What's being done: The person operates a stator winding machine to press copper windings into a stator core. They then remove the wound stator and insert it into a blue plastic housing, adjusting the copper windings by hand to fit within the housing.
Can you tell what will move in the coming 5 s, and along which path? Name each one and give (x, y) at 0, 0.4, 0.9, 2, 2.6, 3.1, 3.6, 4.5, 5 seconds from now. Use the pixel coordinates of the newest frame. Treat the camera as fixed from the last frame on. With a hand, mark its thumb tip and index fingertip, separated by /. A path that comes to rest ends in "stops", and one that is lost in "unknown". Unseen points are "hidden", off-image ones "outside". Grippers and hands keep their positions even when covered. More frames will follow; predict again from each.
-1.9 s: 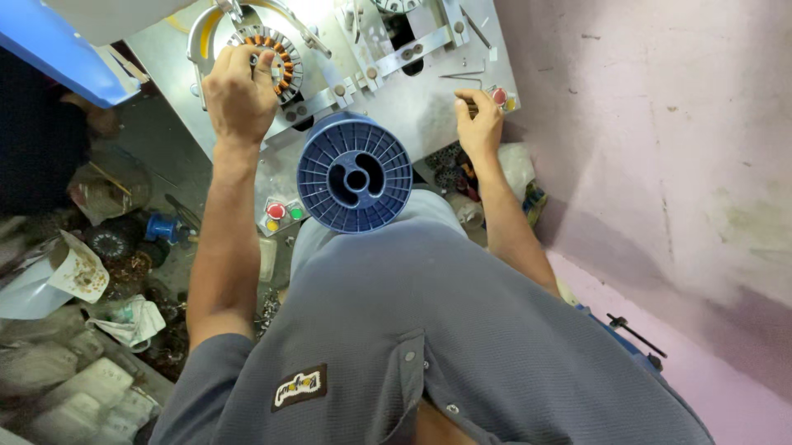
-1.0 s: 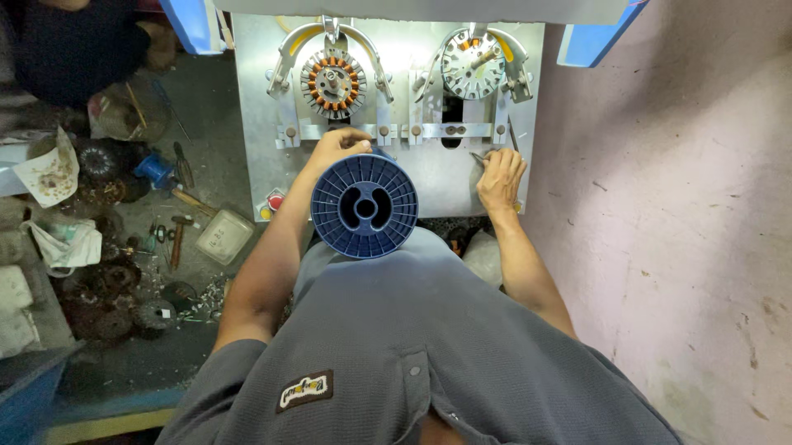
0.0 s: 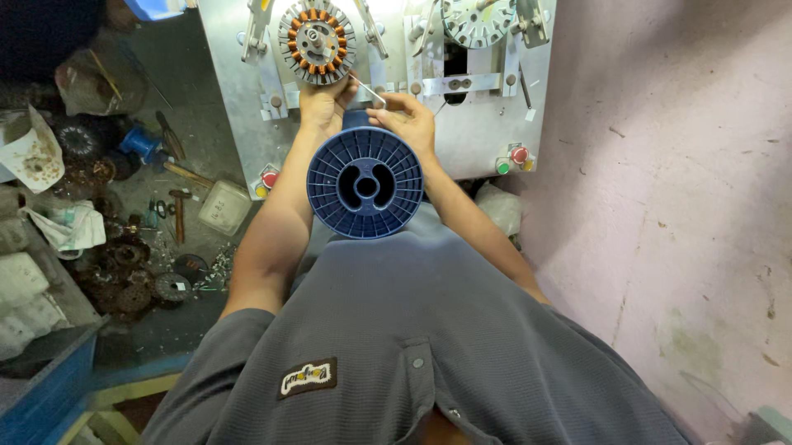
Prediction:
copper-wound stator with shaft: (317, 42) (317, 42) (317, 42) (317, 42) (317, 42) (319, 47) (353, 69) (379, 176) (373, 177)
silver hex key: (369, 91) (358, 90) (355, 91) (359, 91) (449, 121) hidden hidden (494, 121) (494, 121)
thin dark hex key: (448, 117) (432, 118) (432, 118) (432, 118) (414, 138) (467, 128) (469, 111) stops
left hand: (343, 73)/(342, 67) (333, 77)/(324, 67) (334, 81)/(322, 66) (338, 81)/(332, 69) (301, 90)/(298, 94) (327, 40)/(315, 35) (351, 93)/(337, 81) (373, 212)/(369, 179) (382, 216)/(368, 160)
right hand: (380, 114)/(382, 96) (360, 110)/(360, 96) (366, 93)/(365, 110) (371, 105)/(373, 109) (432, 154)/(434, 140) (474, 149)/(484, 133) (453, 146)/(458, 133) (393, 215)/(389, 184) (439, 229)/(441, 232)

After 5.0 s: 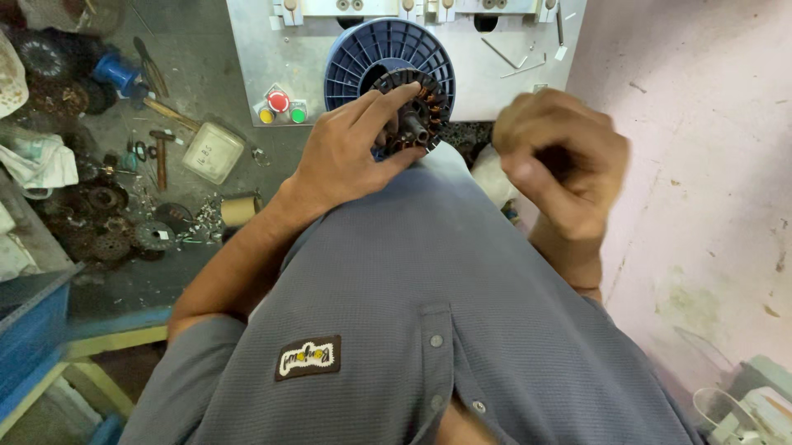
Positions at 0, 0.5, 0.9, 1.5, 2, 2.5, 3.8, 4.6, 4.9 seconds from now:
copper-wound stator with shaft: (407, 114) (399, 109) (386, 124) (419, 115) (432, 101) (410, 82) (437, 39) stops
left hand: (423, 154)/(415, 84) (439, 148)/(418, 90) (395, 122)/(383, 125) (348, 122)/(341, 121) (137, 95)/(115, 90) (378, 82)/(383, 39) (299, 106)/(295, 105) (248, 114)/(242, 116) (241, 98)/(236, 99)
right hand: (508, 160)/(508, 165) (542, 393)/(519, 404) (353, 314)/(319, 294) (409, 183)/(413, 50) (412, 150)/(435, 47) (393, 138)/(427, 29) outside (526, 27)/outside (521, 23)/outside

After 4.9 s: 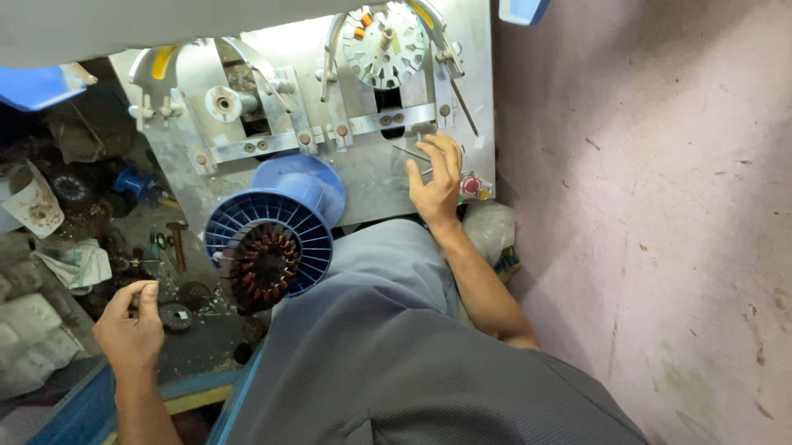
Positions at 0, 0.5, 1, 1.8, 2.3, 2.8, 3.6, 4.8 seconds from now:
copper-wound stator with shaft: (261, 266) (274, 293) (295, 289) (265, 327) (277, 315) (292, 303) (261, 319) (262, 315)
left hand: (154, 285)/(153, 284) (170, 282)/(166, 277) (164, 268)/(137, 252) (271, 302)/(263, 295) (271, 288)/(246, 292) (275, 280)/(251, 288) (131, 342)/(133, 333) (238, 310)/(234, 300)
right hand: (412, 164)/(420, 146) (298, 342)/(300, 275) (299, 315)/(325, 266) (295, 306)/(287, 290) (324, 288)/(316, 283) (328, 281)/(326, 282) (267, 335)/(252, 335) (323, 281)/(332, 275)

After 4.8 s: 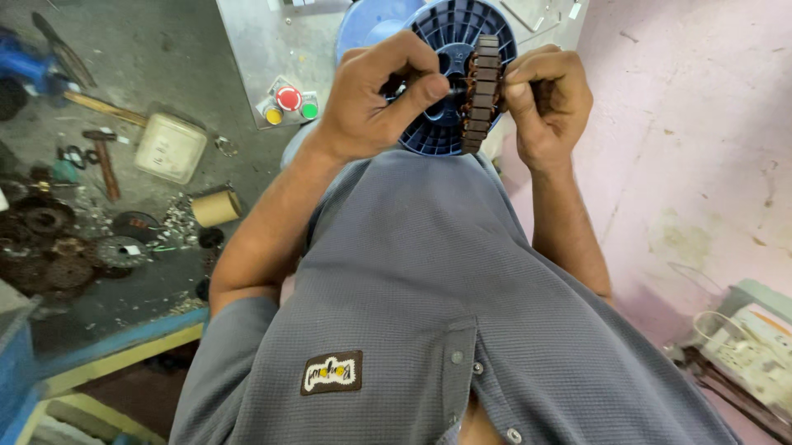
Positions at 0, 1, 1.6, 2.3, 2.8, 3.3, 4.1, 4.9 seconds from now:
copper-wound stator with shaft: (481, 94) (440, 92) (423, 91) (417, 88) (414, 98) (412, 93) (412, 85) (417, 84)
left hand: (451, 85)/(432, 80) (444, 91)/(437, 89) (424, 88)/(427, 80) (419, 90)/(420, 80) (423, 93)/(424, 84) (422, 90)/(423, 83) stops
right hand: (514, 82)/(522, 75) (533, 47)/(544, 46) (462, 106)/(494, 95) (453, 75)/(449, 64) (448, 99)/(450, 84) (451, 80)/(459, 77) (445, 90)/(455, 77) (449, 93)/(455, 87)

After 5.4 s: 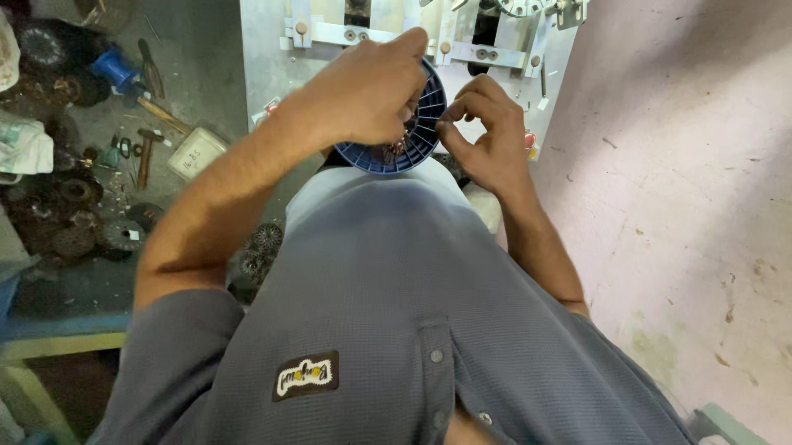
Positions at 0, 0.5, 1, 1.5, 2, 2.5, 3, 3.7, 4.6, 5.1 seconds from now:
copper-wound stator with shaft: (390, 121) (411, 131) (429, 138) (439, 134) (438, 135) (452, 125) (464, 116) (455, 132) stops
left hand: (400, 113)/(398, 109) (429, 105)/(432, 94) (440, 124)/(440, 110) (413, 88)/(412, 88) (409, 132)/(411, 124) (371, 138)/(372, 129) (290, 159)/(287, 152) (430, 112)/(427, 111) (424, 104)/(423, 104) (413, 101)/(411, 102)
right hand: (441, 124)/(449, 119) (430, 140)/(439, 133) (457, 107)/(467, 100) (449, 131)/(476, 105) (474, 132)/(496, 119) (423, 164)/(483, 122) (423, 141)/(442, 112) (484, 115)/(491, 108) (477, 119)/(484, 118) (484, 125)/(491, 122)

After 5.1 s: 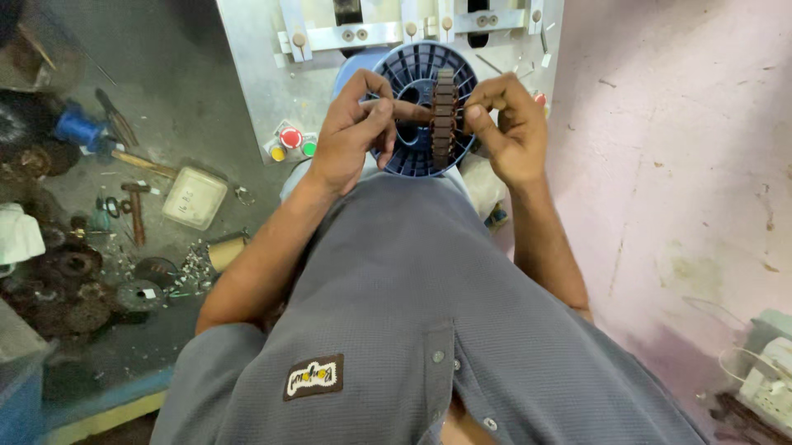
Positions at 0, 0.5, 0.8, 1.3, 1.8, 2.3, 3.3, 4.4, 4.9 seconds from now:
copper-wound stator with shaft: (444, 119) (443, 119) (423, 120) (403, 112) (400, 105) (396, 101) (409, 102) (402, 96) (482, 39)
left hand: (388, 98)/(387, 100) (415, 89)/(409, 84) (441, 89)/(437, 84) (403, 111)/(400, 106) (391, 110)/(395, 92) (397, 102)/(396, 95) (400, 102)/(404, 89) (400, 98)/(401, 90) (529, 116)/(538, 36)
right hand: (467, 107)/(474, 102) (485, 124)/(498, 111) (482, 109)/(485, 95) (471, 77)/(491, 71) (426, 129)/(411, 105) (416, 108)/(422, 89) (417, 114)/(420, 92) (506, 92)/(511, 102) (575, 43)/(575, 38)

